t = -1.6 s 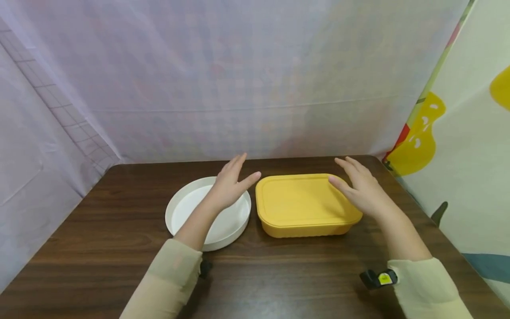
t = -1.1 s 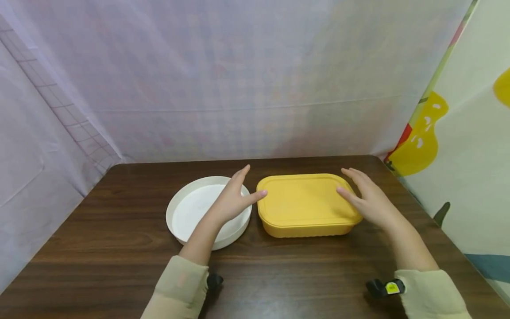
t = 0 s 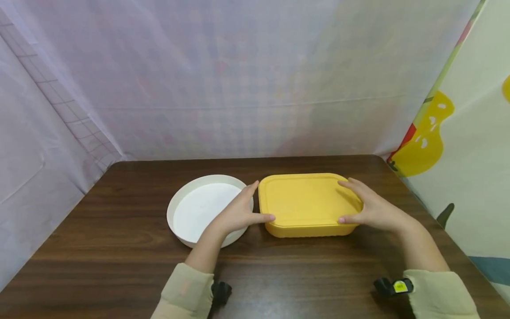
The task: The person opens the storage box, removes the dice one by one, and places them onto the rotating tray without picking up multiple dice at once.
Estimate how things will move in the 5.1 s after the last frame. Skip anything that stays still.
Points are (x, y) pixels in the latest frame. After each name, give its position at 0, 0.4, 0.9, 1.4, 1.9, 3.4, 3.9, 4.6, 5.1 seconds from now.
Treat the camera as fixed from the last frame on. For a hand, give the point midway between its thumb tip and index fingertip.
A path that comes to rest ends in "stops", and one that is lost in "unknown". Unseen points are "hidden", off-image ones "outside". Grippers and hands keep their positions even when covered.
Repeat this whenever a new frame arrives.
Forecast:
yellow plastic box lid: (309, 199) (309, 200) (309, 199) (310, 199) (310, 198) (311, 188) (314, 180) (322, 164) (331, 157)
right hand: (344, 199) (341, 205) (340, 211) (343, 210) (342, 211) (346, 203) (346, 195) (353, 183) (360, 174)

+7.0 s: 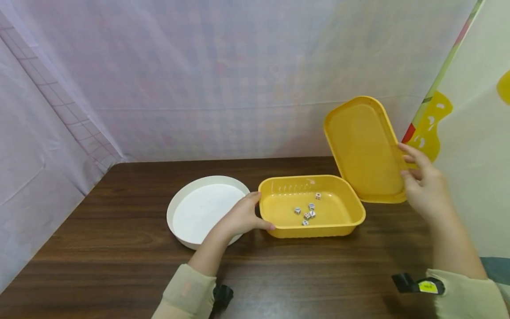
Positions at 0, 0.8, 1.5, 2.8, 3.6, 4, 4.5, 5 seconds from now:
yellow plastic box lid: (366, 151) (374, 168) (379, 182) (377, 198) (378, 206) stops
right hand: (405, 156) (414, 163) (418, 175) (403, 190) (392, 207) (392, 208) (390, 206) (388, 196)

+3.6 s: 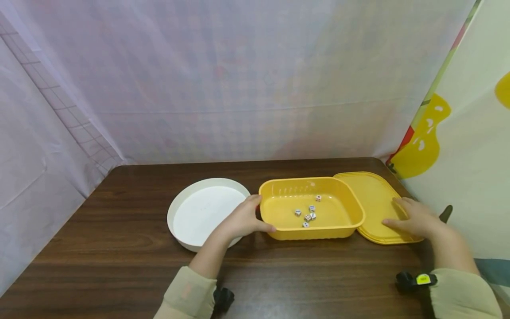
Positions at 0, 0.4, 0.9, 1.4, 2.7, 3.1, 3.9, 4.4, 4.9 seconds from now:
left hand: (279, 211) (280, 210) (280, 211) (277, 210) (247, 178) (218, 172) (177, 179) (176, 190) (178, 196)
right hand: (392, 208) (392, 210) (390, 207) (388, 198) (353, 183) (339, 190) (321, 208) (318, 213) (313, 218)

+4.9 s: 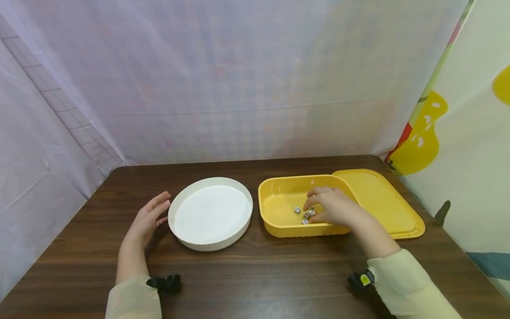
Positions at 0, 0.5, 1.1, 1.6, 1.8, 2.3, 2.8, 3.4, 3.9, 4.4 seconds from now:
small white die: (305, 222) (305, 222) (304, 220) (304, 219) (302, 217) (303, 206) (296, 203) (280, 203) (265, 206) (252, 210)
left hand: (179, 195) (184, 204) (185, 208) stops
right hand: (312, 215) (310, 217) (308, 219) (308, 219) (307, 218) (309, 206) (302, 204) (286, 204) (271, 207) (259, 211)

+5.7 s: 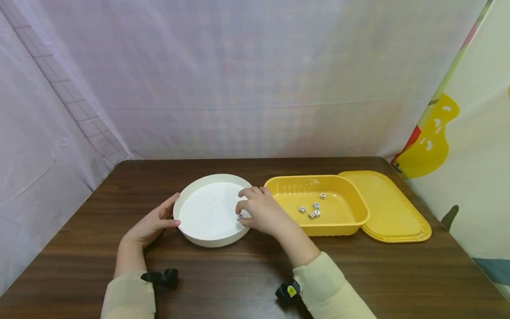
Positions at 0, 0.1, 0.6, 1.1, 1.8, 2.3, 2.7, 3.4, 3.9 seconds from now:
right hand: (246, 216) (246, 216) (246, 217) (247, 216) (256, 212) (264, 209) (272, 206) (292, 197) (298, 198)

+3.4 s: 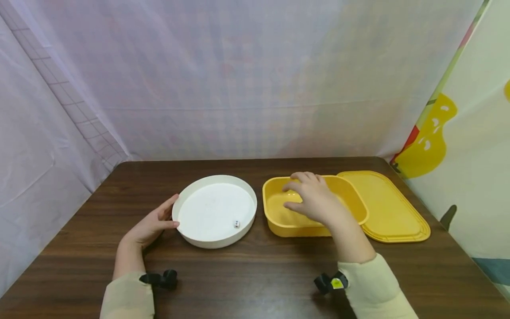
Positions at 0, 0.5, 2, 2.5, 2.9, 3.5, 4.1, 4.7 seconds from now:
small white die: hidden hidden (301, 210) (300, 209) (296, 206) (290, 202) (283, 202) (268, 204)
right hand: (290, 197) (296, 199) (307, 210) (305, 209) (301, 206) (295, 201) (288, 202) (274, 203)

